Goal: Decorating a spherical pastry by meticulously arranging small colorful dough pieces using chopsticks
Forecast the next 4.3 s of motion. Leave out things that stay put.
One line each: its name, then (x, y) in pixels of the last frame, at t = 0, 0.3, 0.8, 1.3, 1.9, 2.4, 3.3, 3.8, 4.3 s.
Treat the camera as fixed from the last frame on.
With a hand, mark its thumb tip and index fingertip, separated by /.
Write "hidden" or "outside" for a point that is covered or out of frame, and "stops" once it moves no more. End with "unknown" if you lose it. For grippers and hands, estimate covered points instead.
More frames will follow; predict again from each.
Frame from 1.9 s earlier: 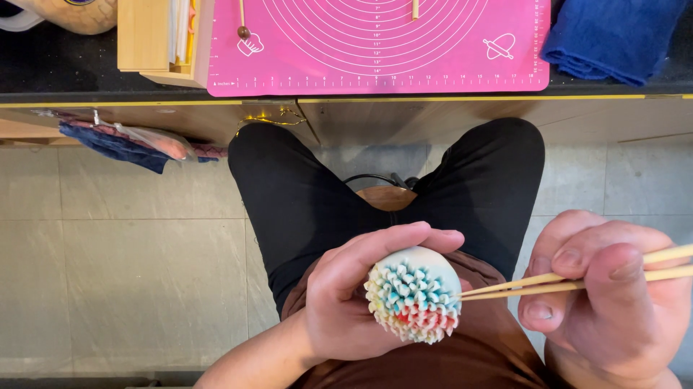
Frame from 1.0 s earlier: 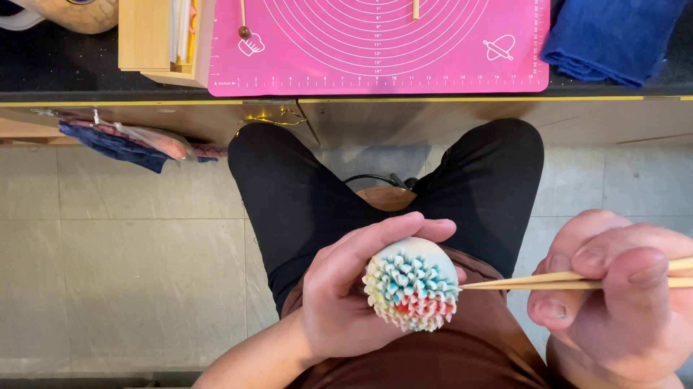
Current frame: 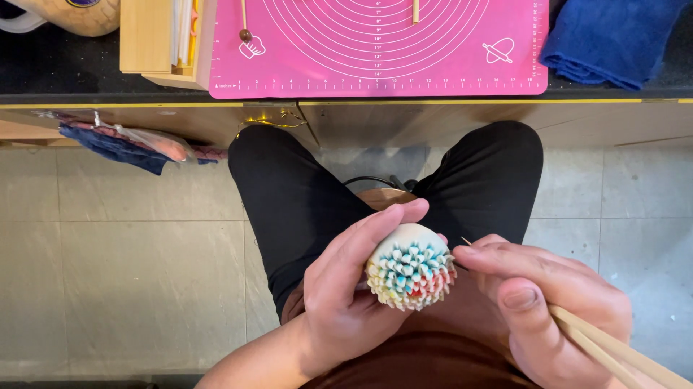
left hand: (436, 271)/(397, 214) (435, 268)/(397, 211) (432, 265)/(396, 211) (435, 268)/(396, 210) (430, 251)/(393, 172) (417, 238)/(384, 171) (412, 254)/(382, 174) (424, 258)/(395, 185) (447, 306)/(421, 203)
right hand: (511, 283)/(470, 255) (514, 290)/(474, 252) (508, 288)/(472, 251) (508, 287)/(473, 250) (640, 247)/(533, 206) (580, 64)/(548, 85) (527, 15)/(523, 35) (635, 152)/(597, 164) (514, 247)/(501, 255)

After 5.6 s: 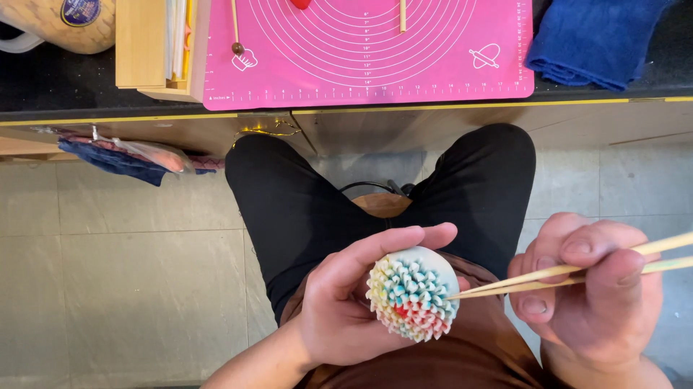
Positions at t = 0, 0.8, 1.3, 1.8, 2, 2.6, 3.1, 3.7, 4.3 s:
left hand: (432, 335)/(421, 235) (430, 342)/(421, 249) (418, 328)/(402, 242) (423, 313)/(397, 232) (431, 321)/(411, 237) (415, 291)/(388, 216) (421, 315)/(399, 230) (432, 330)/(405, 247) (433, 325)/(408, 246)
right hand: (629, 261)/(576, 262) (605, 253)/(558, 255) (667, 248)/(605, 250) (622, 277)/(585, 274) (563, 284)/(534, 277) (573, 208)/(552, 231) (603, 270)/(661, 278) (586, 251)/(551, 251) (573, 250)/(541, 249)

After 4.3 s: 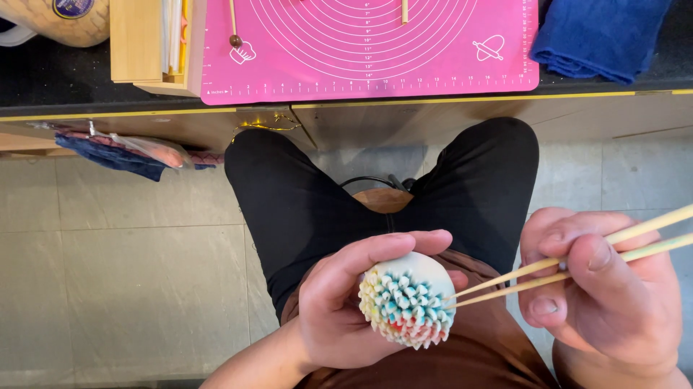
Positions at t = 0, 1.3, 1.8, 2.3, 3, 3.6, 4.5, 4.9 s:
left hand: (437, 328)/(411, 247) (441, 334)/(421, 247) (440, 334)/(424, 248) (440, 321)/(421, 244) (423, 284)/(381, 218) (424, 279)/(382, 217) stops
right hand: (583, 251)/(548, 250) (577, 247)/(545, 254) (582, 248)/(553, 258) (586, 256)/(568, 259) (649, 199)/(580, 228) (477, 278)/(445, 237) (472, 277)/(451, 238) (469, 280)/(451, 240)

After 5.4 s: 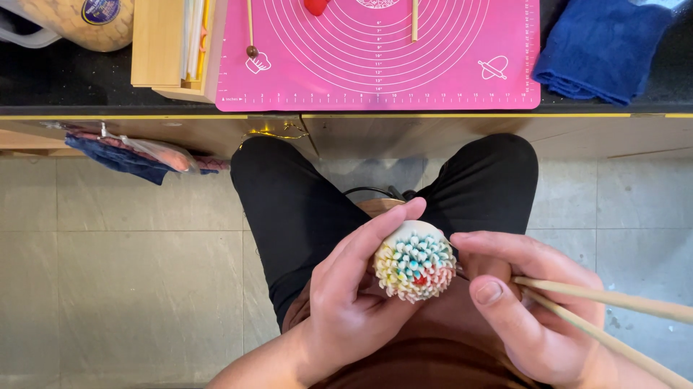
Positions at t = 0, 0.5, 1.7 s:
left hand: (435, 273)/(405, 212) (423, 264)/(402, 196) (390, 178)/(368, 126)
right hand: (476, 282)/(461, 240) (667, 195)/(573, 166) (513, 37)/(510, 49)

